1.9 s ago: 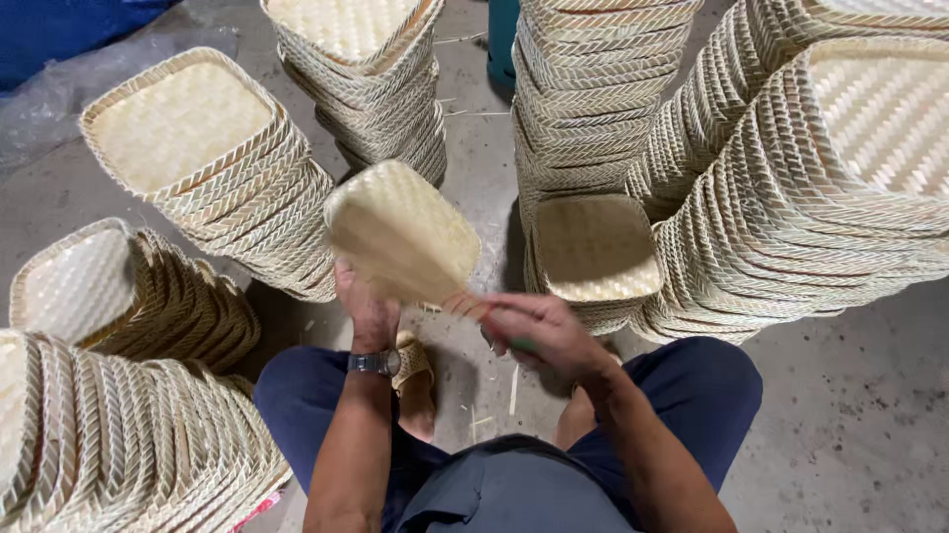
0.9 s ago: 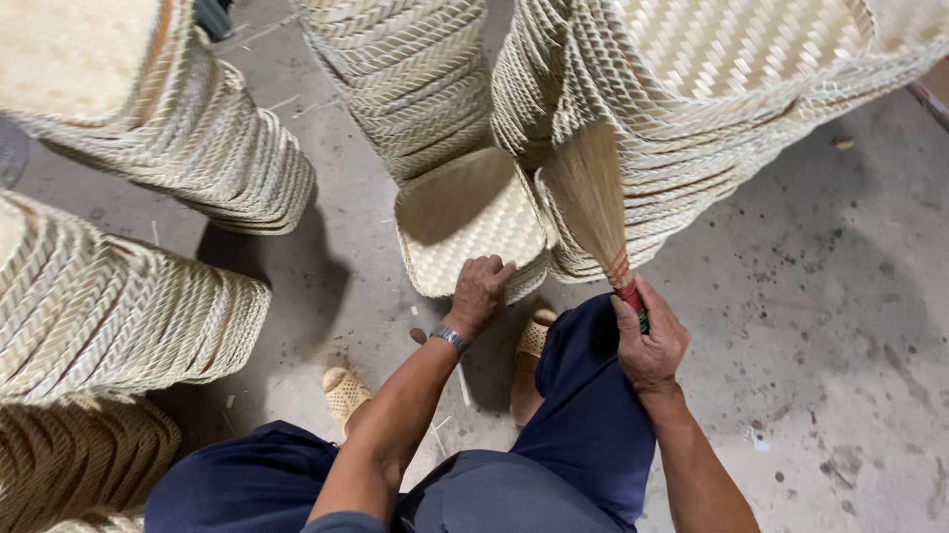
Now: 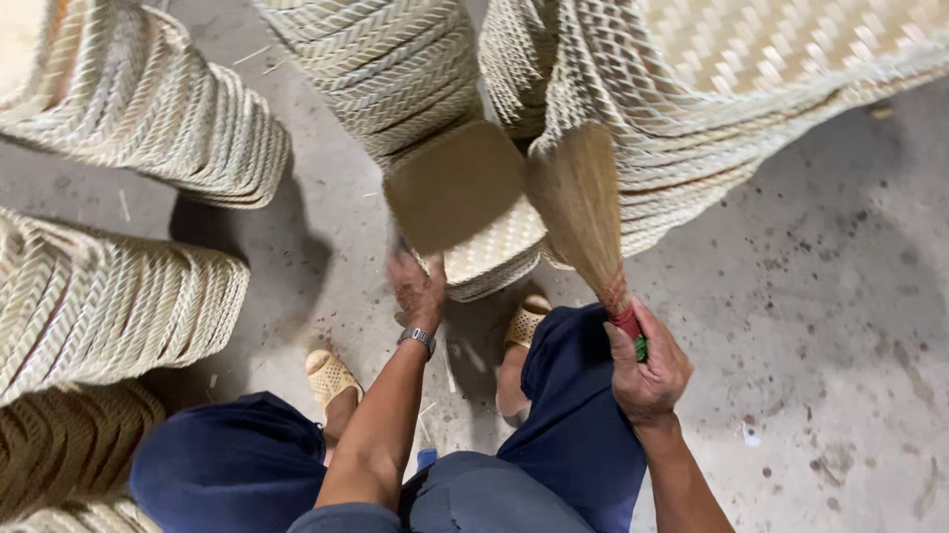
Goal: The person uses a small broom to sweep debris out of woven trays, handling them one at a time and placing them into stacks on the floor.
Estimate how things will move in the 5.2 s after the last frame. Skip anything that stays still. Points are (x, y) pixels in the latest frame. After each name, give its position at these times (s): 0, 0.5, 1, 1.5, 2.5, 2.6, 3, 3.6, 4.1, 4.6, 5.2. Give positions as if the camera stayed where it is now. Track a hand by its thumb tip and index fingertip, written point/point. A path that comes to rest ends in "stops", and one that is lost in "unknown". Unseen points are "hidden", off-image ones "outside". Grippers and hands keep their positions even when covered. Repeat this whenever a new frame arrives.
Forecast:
small straw hand broom: (596, 244) (630, 226) (627, 216) (585, 213) (329, 339) (269, 423) (271, 400) (348, 222) (217, 348) (237, 375) (334, 277)
square woven bamboo tray: outside outside outside outside (204, 328) (223, 342) (217, 349) (253, 413) (264, 414) (231, 394) (160, 374)
left hand: (437, 254)/(405, 247) (352, 248)/(305, 236) outside outside (151, 363)/(140, 336) (165, 358)/(153, 334) (172, 374)/(164, 348) (190, 370)/(162, 362) (261, 360)/(255, 338) (227, 372)/(233, 347) (149, 374)/(122, 345)
right hand: (611, 322)/(636, 301) (628, 296)/(642, 286) (628, 265)/(644, 256) (607, 277)/(625, 257) (388, 363)/(376, 357) (330, 422)/(324, 419) (335, 395)/(324, 392) (364, 325)/(374, 298) (326, 406)/(305, 347) (340, 402)/(324, 387) (381, 306)/(378, 283)

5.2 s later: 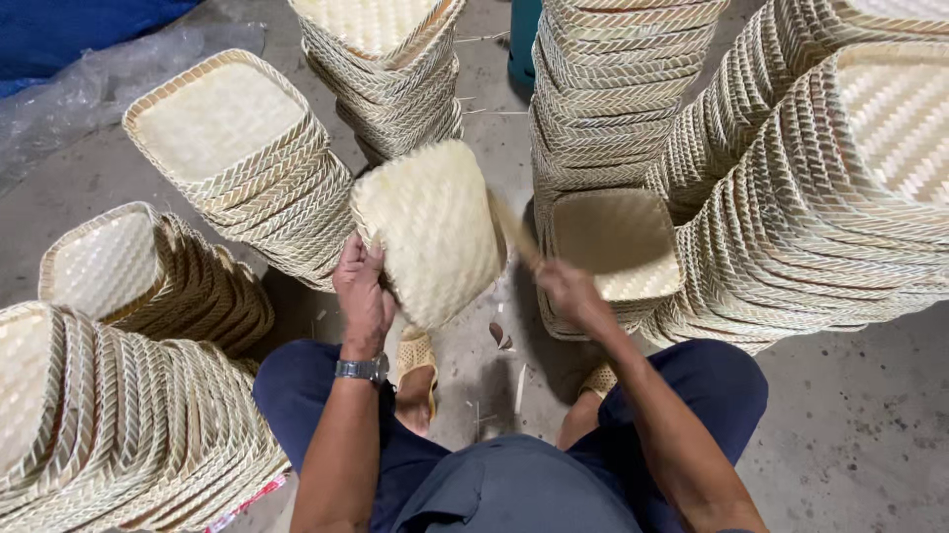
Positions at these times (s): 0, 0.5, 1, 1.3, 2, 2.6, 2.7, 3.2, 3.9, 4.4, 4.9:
small straw hand broom: (516, 237) (532, 283) (598, 263) (611, 242) (614, 238) (551, 275) (485, 350) (540, 306) (655, 293) (669, 296) (671, 298)
square woven bamboo tray: (430, 232) (438, 235) (476, 257) (524, 282) (519, 302) (465, 261) (451, 258) (426, 268) (423, 280) (427, 282) (431, 284)
left hand: (382, 245)/(373, 219) (411, 257)/(405, 236) (504, 313)/(511, 301) (536, 365)/(553, 343) (428, 298)/(443, 286) (399, 273)/(393, 252) (394, 269)/(384, 250) (376, 288)/(364, 268) (371, 298)/(366, 281) (378, 300)/(371, 281) (381, 300)/(370, 282)
right hand: (545, 269)/(542, 255) (545, 300)/(539, 292) (596, 335)/(600, 322) (590, 306)/(599, 316) (597, 312)/(606, 315) (582, 327)/(572, 307) (563, 361)/(548, 349) (599, 353)/(588, 337) (685, 355)/(700, 331) (701, 364)/(719, 344) (699, 364)/(717, 345)

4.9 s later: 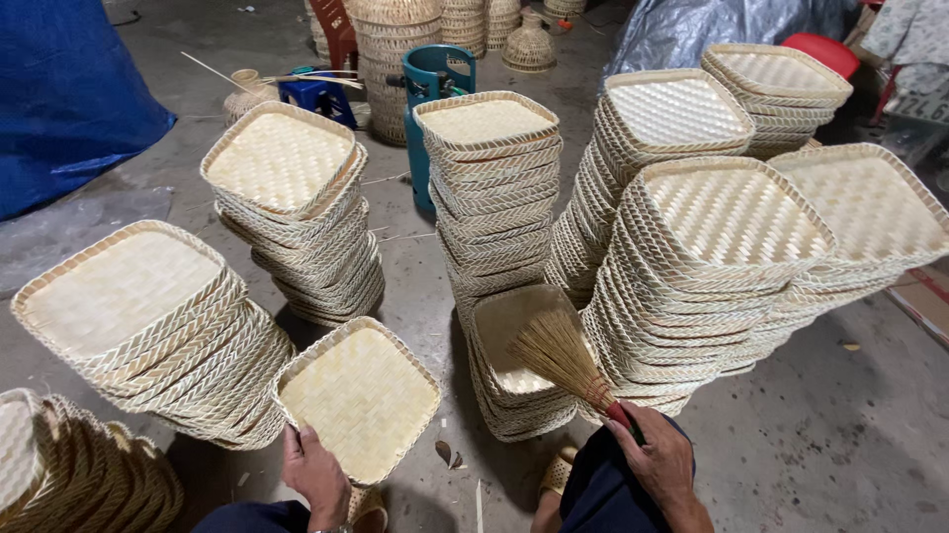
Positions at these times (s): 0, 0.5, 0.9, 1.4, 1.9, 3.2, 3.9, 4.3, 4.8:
small straw hand broom: (575, 367) (576, 362) (579, 359) (635, 350) (581, 373) (543, 371) (591, 359) (588, 363) (608, 390)
square woven bamboo tray: (357, 400) (376, 383) (392, 376) (471, 333) (511, 314) (549, 300) (523, 325) stops
square woven bamboo tray: (119, 293) (119, 293) (119, 293) (119, 293) (119, 293) (119, 293) (119, 293) (119, 293) (124, 258)
left hand: (306, 427)/(294, 410) (319, 421)/(323, 410) (334, 419)/(339, 407) (402, 361)/(406, 354) (453, 332)/(457, 332) (479, 354)/(484, 344) (483, 349)/(450, 336) (463, 352)/(440, 348) (100, 339)/(63, 322)
right hand: (612, 423)/(622, 402) (613, 421)/(623, 400) (614, 421)/(629, 400) (649, 419)/(668, 406) (620, 442)/(640, 424) (592, 442)/(609, 414) (618, 423)/(637, 404) (620, 431)/(634, 417) (611, 436)/(621, 424)

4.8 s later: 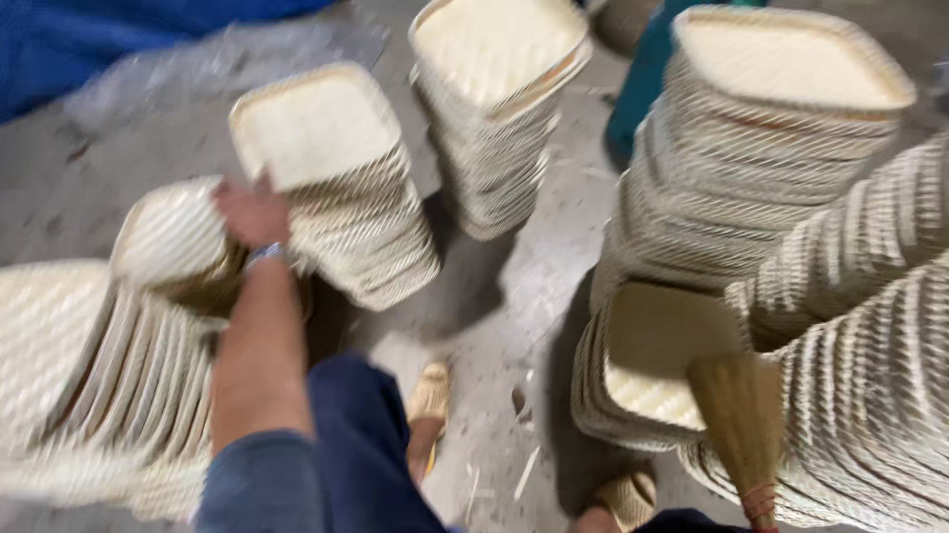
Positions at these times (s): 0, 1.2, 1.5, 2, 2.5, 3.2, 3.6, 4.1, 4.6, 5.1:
small straw hand broom: (746, 441) (604, 316) (541, 379) (623, 273) (774, 314) (642, 330) (649, 323) (564, 403) (645, 278) (748, 307)
square woven bamboo tray: (314, 127) (575, 307) (582, 362) (560, 363) (588, 418) (567, 378) (554, 376) (510, 308) (460, 272) (429, 268)
left hand: (281, 193)/(258, 169) (432, 281)/(436, 263) (470, 317)/(473, 295) (461, 333)/(461, 316) (457, 344)/(458, 325) (516, 347)/(522, 325) (470, 320)/(479, 304) (441, 285)/(448, 271) (382, 265)/(389, 248) (368, 279)/(369, 256)
right hand: (728, 492)/(746, 485) (659, 416)/(663, 390) (598, 420)/(584, 399) (661, 359)/(657, 339) (675, 388)/(688, 387) (644, 423)/(678, 388) (663, 379)/(666, 360) (610, 429)/(594, 402) (659, 356)/(667, 331) (627, 394)/(622, 373)

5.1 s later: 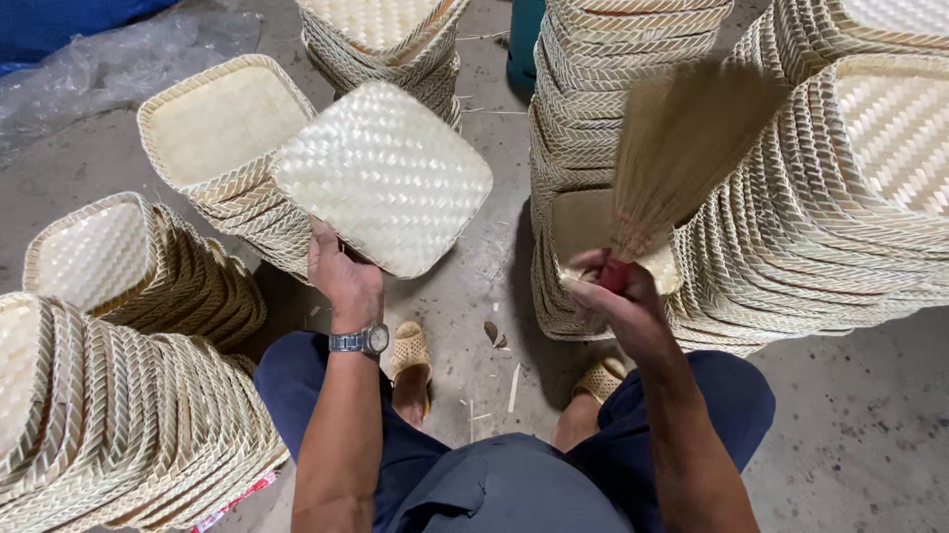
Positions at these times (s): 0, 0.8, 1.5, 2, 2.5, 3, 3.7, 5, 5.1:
small straw hand broom: (664, 178) (570, 172) (542, 171) (676, 162) (701, 202) (681, 227) (598, 254) (575, 268) (572, 272)
square woven bamboo tray: (383, 178) (417, 154) (405, 169) (512, 211) (544, 249) (531, 276) (563, 255) (613, 244) (613, 244)
left hand: (323, 225)/(319, 204) (346, 235)/(349, 211) (346, 237)/(346, 221) (483, 306)/(500, 292) (459, 288)/(441, 250) (443, 274)/(446, 257) (491, 271)/(491, 280) (526, 243)/(518, 228) (479, 222)/(465, 207)
right hand: (578, 276)/(572, 262) (503, 247)/(502, 257) (496, 252)/(506, 271) (628, 234)/(577, 231) (622, 281)/(624, 278) (615, 302)/(612, 290) (621, 316)/(616, 293) (613, 333)/(617, 305) (614, 333)/(614, 307)

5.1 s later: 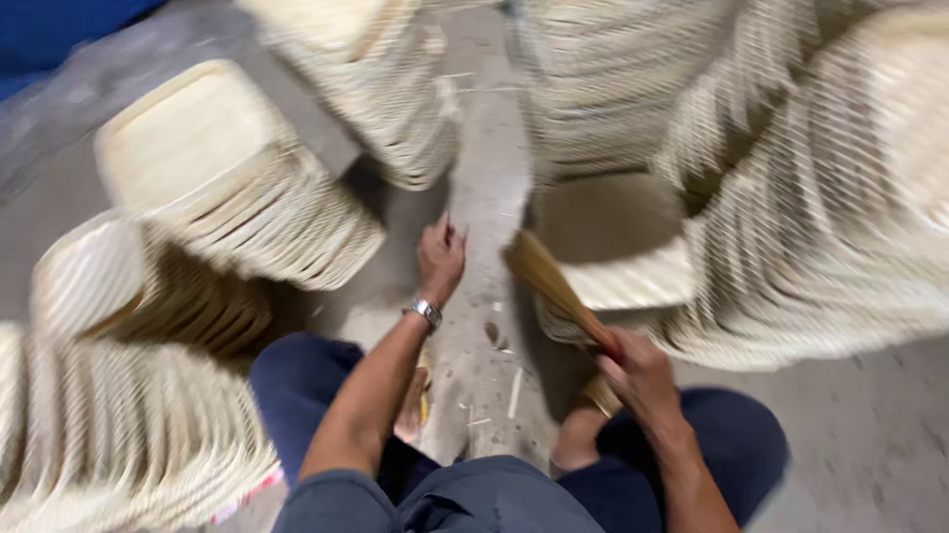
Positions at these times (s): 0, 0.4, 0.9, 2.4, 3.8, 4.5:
small straw hand broom: (556, 292) (554, 301) (546, 299) (406, 361) (450, 306) (574, 240)
square woven bamboo tray: (188, 141) (198, 142) (174, 144) (428, 262) (368, 255) (463, 327)
left hand: (463, 233)/(449, 216) (162, 190)/(110, 199) (76, 192)/(76, 196) (337, 289)/(327, 265) (318, 318)/(285, 293) (374, 316)/(378, 279)
right hand: (603, 360)/(602, 331) (591, 361)/(598, 343) (576, 356)/(589, 348) (492, 377)/(481, 370) (515, 356)/(513, 326) (556, 313)/(563, 293)

